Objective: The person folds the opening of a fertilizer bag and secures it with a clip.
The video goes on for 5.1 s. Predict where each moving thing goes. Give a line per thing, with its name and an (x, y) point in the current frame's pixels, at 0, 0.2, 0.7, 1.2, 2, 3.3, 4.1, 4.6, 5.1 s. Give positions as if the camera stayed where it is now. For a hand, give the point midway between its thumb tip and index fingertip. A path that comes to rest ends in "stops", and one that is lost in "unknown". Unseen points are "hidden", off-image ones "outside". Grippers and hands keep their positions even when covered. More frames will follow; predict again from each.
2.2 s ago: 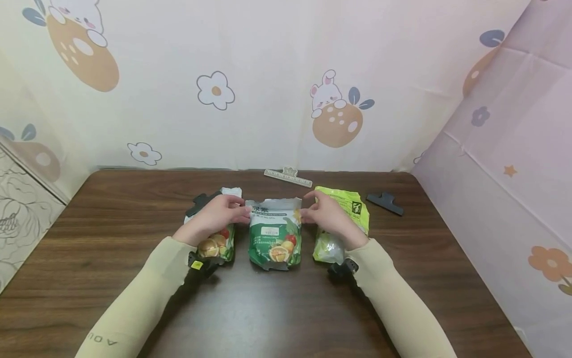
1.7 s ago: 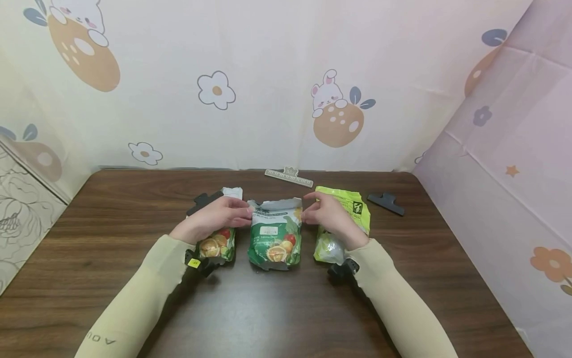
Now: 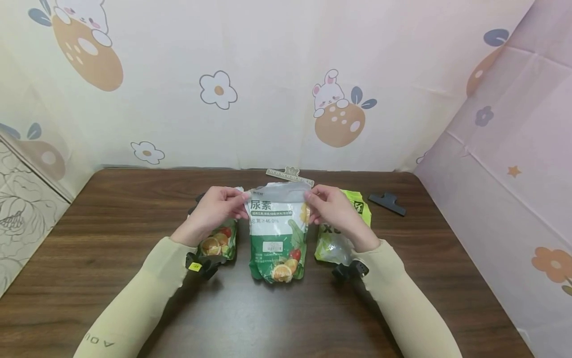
green and white fertilizer bag: (278, 235) (278, 234) (277, 230) (278, 220) (277, 212) (277, 215) (278, 217) (273, 222) (270, 226)
right hand: (313, 200) (316, 200) (317, 198) (320, 191) (320, 187) (319, 194) (316, 189) (285, 200) (267, 201)

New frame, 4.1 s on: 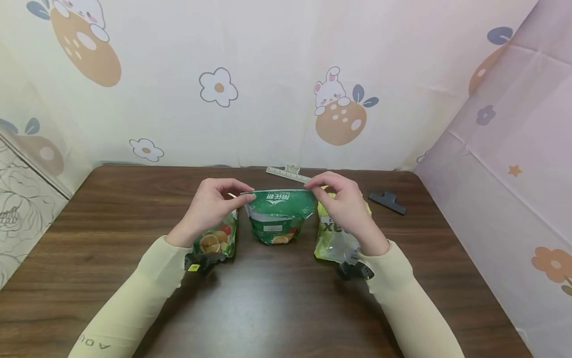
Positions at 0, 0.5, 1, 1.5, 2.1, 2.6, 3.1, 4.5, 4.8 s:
green and white fertilizer bag: (279, 216) (274, 221) (271, 224) (274, 221) (276, 219) (278, 218) stops
right hand: (317, 188) (286, 198) (268, 200) (280, 198) (290, 197) (309, 200) (316, 199) (318, 165) (311, 159)

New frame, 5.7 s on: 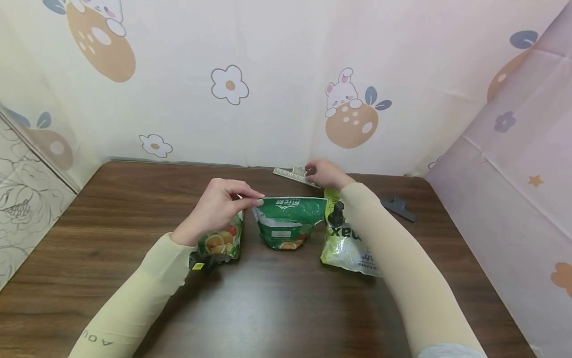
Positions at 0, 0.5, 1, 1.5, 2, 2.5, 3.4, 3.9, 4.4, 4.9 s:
piano-key patterned bag clip: (298, 176) (298, 176) (298, 180) (295, 175) (295, 166) (291, 165) (292, 181) (291, 189) (284, 191) (282, 195)
right hand: (314, 173) (313, 175) (315, 178) (310, 172) (311, 165) (308, 161) (316, 177) (312, 184) (300, 186) (295, 189)

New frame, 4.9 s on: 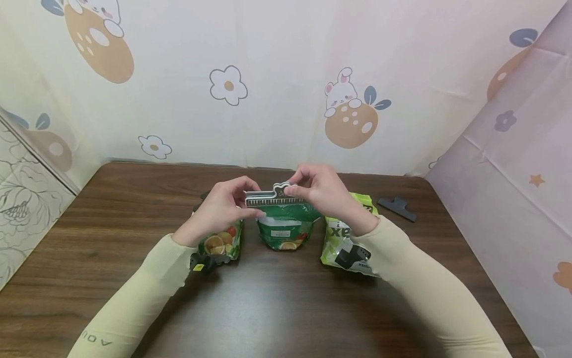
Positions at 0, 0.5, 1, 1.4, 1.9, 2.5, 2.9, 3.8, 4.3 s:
right hand: (295, 190) (295, 192) (295, 189) (307, 192) (316, 204) (317, 208) (319, 205) (323, 211) (318, 207)

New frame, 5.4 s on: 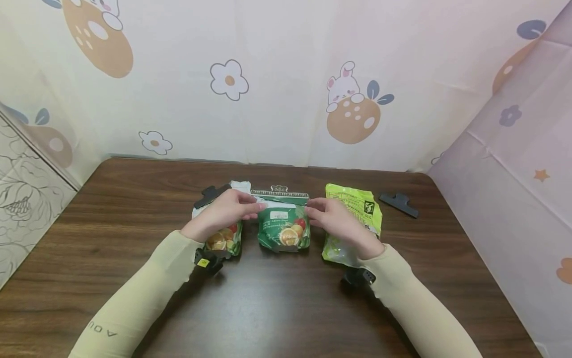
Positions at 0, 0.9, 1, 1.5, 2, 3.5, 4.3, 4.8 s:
left hand: (270, 204) (276, 217) (276, 218) (274, 221) (273, 221) (342, 178) (353, 180) (348, 191)
right hand: (314, 207) (309, 214) (309, 215) (314, 211) (330, 197) (396, 210) (384, 220) (386, 222)

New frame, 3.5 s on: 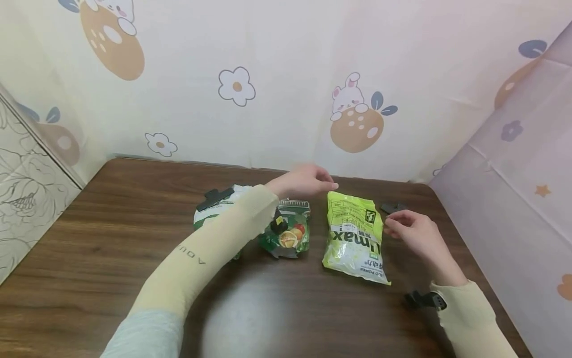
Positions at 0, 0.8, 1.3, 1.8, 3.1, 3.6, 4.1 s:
lime green Limax bag: (355, 237) (355, 237) (354, 237) (355, 236) (357, 224) (357, 219) (356, 215)
left hand: (345, 187) (355, 189) (350, 199) (348, 196) (358, 182) stops
right hand: (397, 220) (385, 230) (387, 231) (388, 229) (398, 215) (399, 212) (401, 210)

